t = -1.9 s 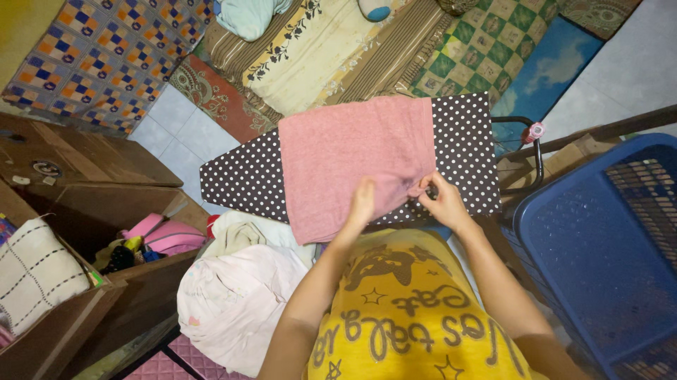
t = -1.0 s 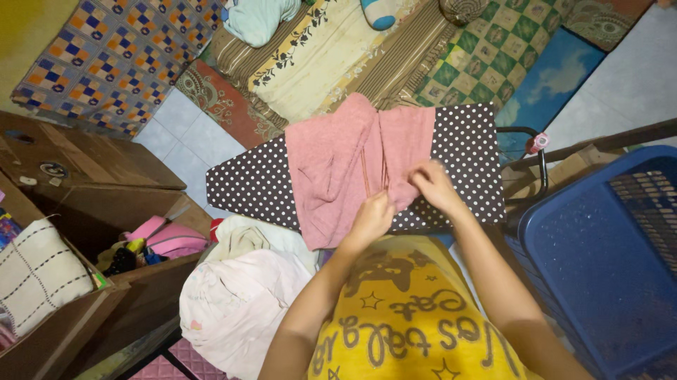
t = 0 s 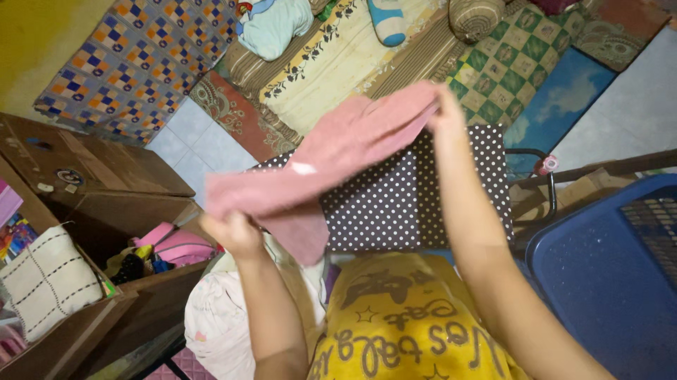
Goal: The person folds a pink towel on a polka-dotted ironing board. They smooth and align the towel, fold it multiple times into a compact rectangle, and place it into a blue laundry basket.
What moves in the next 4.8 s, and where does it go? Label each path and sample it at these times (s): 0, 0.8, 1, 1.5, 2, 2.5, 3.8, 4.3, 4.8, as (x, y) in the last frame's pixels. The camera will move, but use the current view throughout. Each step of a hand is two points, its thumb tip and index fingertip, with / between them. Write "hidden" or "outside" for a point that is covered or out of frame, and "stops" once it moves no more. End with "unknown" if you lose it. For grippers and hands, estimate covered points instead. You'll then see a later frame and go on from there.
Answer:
pink towel: (333, 158) (393, 169) (393, 171) (378, 162) (379, 163) (392, 171) (402, 167) stops
left hand: (239, 204)/(244, 189) (267, 230)/(263, 226) (262, 222)/(262, 217) (239, 226)/(232, 219) (242, 231)/(232, 218) (252, 228)/(254, 222) (355, 206)/(359, 200) (387, 224)/(383, 212) (385, 230)/(385, 224)
right hand: (433, 85)/(429, 84) (449, 194)/(459, 194) (445, 187)/(451, 197) (453, 169)/(446, 163) (450, 174)/(451, 173) (491, 189)/(506, 190) (394, 209)/(392, 202) (452, 190)/(460, 190) (457, 206)/(468, 203)

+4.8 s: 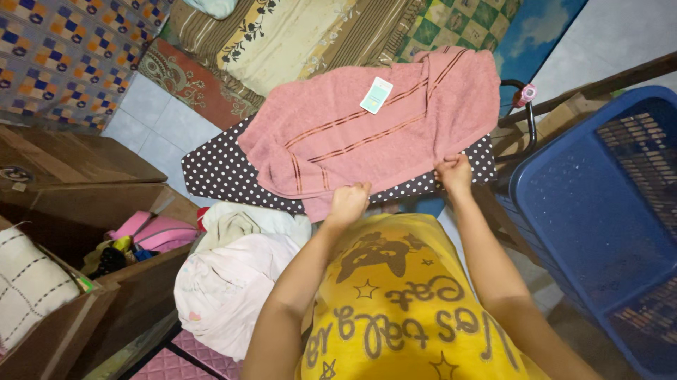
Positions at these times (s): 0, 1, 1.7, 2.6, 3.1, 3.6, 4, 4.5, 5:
pink towel: (372, 129) (368, 128) (362, 129) (345, 130) (346, 129) (351, 127) (349, 47) (365, 137) (373, 137)
left hand: (365, 197)/(364, 191) (355, 189)/(355, 186) (308, 198)/(310, 186) (278, 187)/(277, 180) (280, 188)/(278, 181) (292, 192)/(283, 184) (246, 56)/(235, 49) (297, 209)/(296, 202) (305, 211)/(300, 198)
right hand: (436, 162)/(446, 158) (436, 130)/(430, 129) (434, 88)/(441, 77) (428, 140)/(429, 142) (422, 166)/(425, 171) (455, 142)/(442, 130) outside (465, 175)/(459, 182) (485, 144)/(497, 138)

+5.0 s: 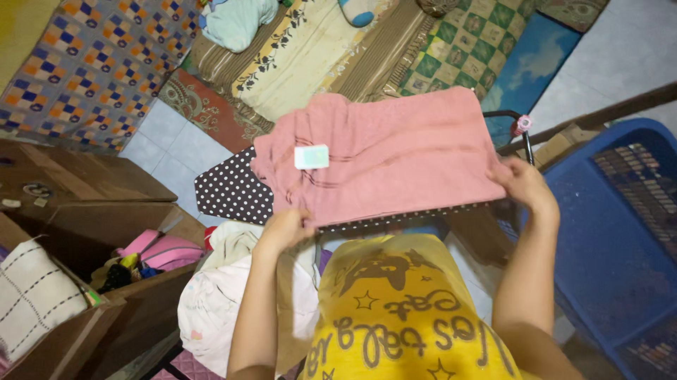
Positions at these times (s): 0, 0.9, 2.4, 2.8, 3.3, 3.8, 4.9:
pink towel: (381, 158) (348, 146) (366, 136) (374, 68) (344, 87) (369, 176) (393, 101)
left hand: (313, 226)/(309, 213) (373, 162)/(363, 151) (316, 178)/(313, 165) (283, 83)/(294, 43) (217, 83)/(222, 60) (336, 245)/(339, 237) (236, 64)/(241, 57)
right hand: (488, 168)/(500, 163) (389, 166)/(385, 154) (493, 102)/(505, 98) (497, 93)/(506, 88) (466, 63)/(476, 56) (465, 184)/(471, 177) (551, 114)/(551, 95)

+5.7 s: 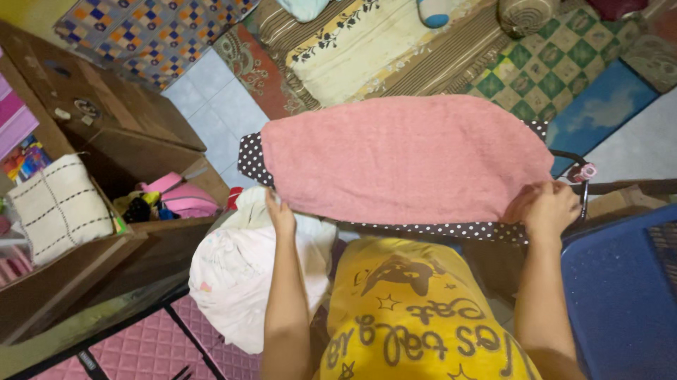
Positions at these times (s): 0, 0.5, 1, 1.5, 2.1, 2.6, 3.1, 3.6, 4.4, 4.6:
pink towel: (404, 158) (411, 161) (407, 162) (411, 163) (406, 165) (408, 152) (416, 144) (415, 146) stops
left hand: (283, 199)/(266, 189) (294, 195)/(291, 192) (299, 180)/(289, 177) (277, 186)/(282, 186) (294, 204)/(281, 196) (335, 183)/(323, 174) (358, 199)/(353, 192) (347, 198)/(343, 194) (340, 209)/(333, 205) (333, 206)/(329, 202)
right hand: (527, 192)/(534, 188) (453, 199)/(454, 187) (454, 195)/(457, 181) (345, 211)/(343, 198) (339, 221)/(334, 196) (435, 175)/(431, 161) (365, 195)/(374, 183) (383, 181)/(383, 179) (364, 200)/(363, 190) (358, 204)/(357, 190)

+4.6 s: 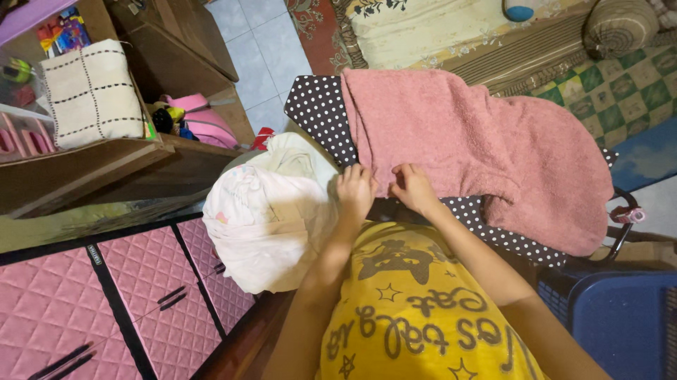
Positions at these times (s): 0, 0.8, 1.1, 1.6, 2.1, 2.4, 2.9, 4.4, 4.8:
pink towel: (476, 150) (475, 154) (471, 151) (454, 154) (460, 152) (457, 154) (456, 158) (523, 109) (575, 75)
left hand: (372, 178)/(369, 174) (376, 157)/(369, 158) (365, 149)/(357, 136) (314, 161)/(310, 166) (340, 173)/(336, 172) (330, 192)/(330, 190) (352, 179)/(333, 156) (412, 64)/(419, 33) (410, 73)/(423, 36)
right hand: (393, 185)/(396, 172) (414, 177)/(415, 169) (399, 182)/(401, 175) (421, 204)/(420, 195) (435, 211)/(431, 200) (426, 208)/(428, 196) (447, 224)/(457, 190) (641, 171)/(652, 155) outside

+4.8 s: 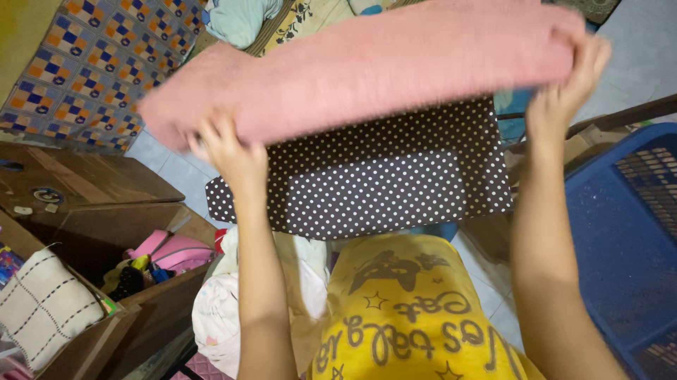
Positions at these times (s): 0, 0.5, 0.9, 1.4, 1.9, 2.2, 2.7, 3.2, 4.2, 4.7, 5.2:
pink towel: (365, 72) (380, 158) (373, 169) (383, 179) (382, 180) (386, 178) (390, 182) (383, 177) stops
left hand: (251, 142)/(234, 113) (293, 221)/(294, 208) (285, 243)/(291, 230) (236, 188)/(227, 185) (270, 185)/(269, 193) (265, 200)/(272, 200) (302, 220)/(295, 225) (282, 209)/(268, 199) (252, 210)/(246, 203) (273, 204)/(271, 205) (298, 219)/(280, 216)
right hand: (550, 70)/(560, 44) (500, 192)/(483, 188) (498, 203)/(486, 204) (404, 182)/(397, 180) (388, 185)/(384, 180) (391, 180)/(388, 175) (400, 174)/(395, 166) (413, 169)/(411, 148) (514, 126)/(531, 116) (505, 139)/(525, 135) (462, 154)/(465, 148)

